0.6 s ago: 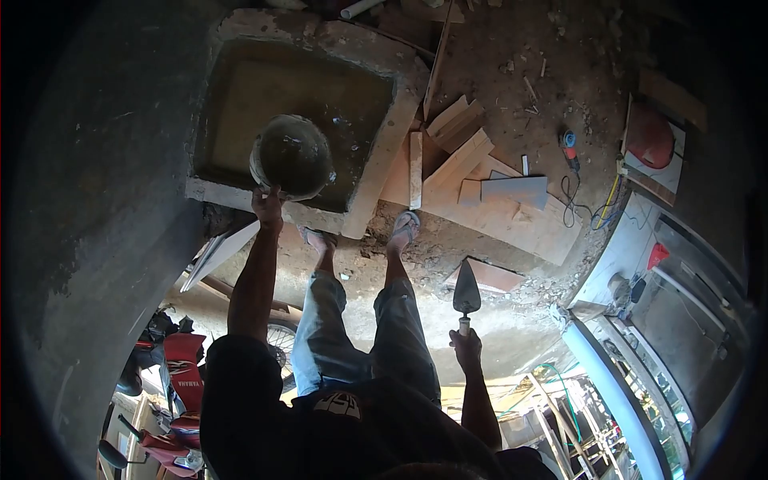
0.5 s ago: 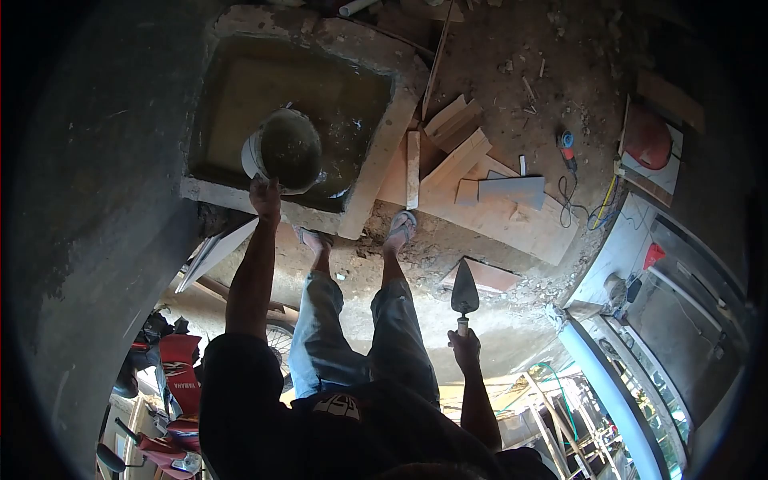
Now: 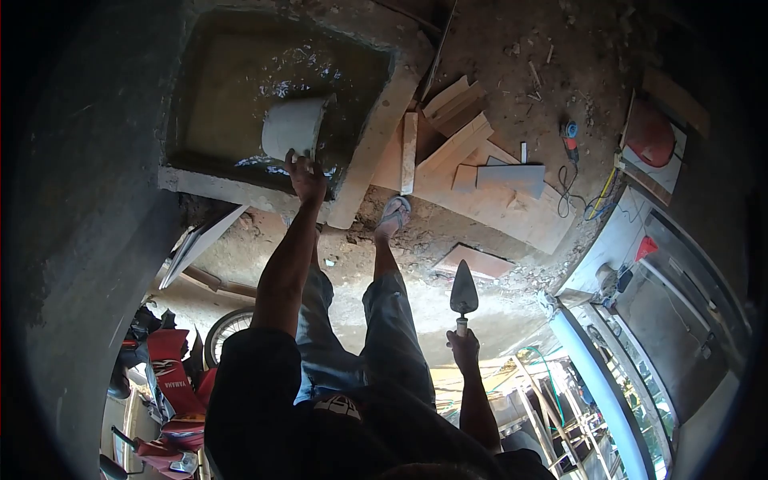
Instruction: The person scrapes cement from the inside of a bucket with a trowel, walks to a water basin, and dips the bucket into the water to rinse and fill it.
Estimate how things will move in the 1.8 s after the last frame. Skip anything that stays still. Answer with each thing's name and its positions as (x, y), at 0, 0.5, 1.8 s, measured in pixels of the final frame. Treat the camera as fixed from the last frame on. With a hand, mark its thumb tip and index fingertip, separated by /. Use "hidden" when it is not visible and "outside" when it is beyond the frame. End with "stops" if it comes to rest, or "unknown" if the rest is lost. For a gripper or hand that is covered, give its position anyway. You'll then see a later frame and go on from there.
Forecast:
grey cement-stained bucket: (295, 128) (290, 143) (319, 424)
pointed metal trowel: (463, 295) (469, 293) (506, 246)
left hand: (314, 163)/(308, 159) (268, 179)/(260, 180) (333, 430)/(335, 426)
right hand: (450, 333)/(455, 336) (453, 333)/(458, 336) (507, 272)/(514, 265)

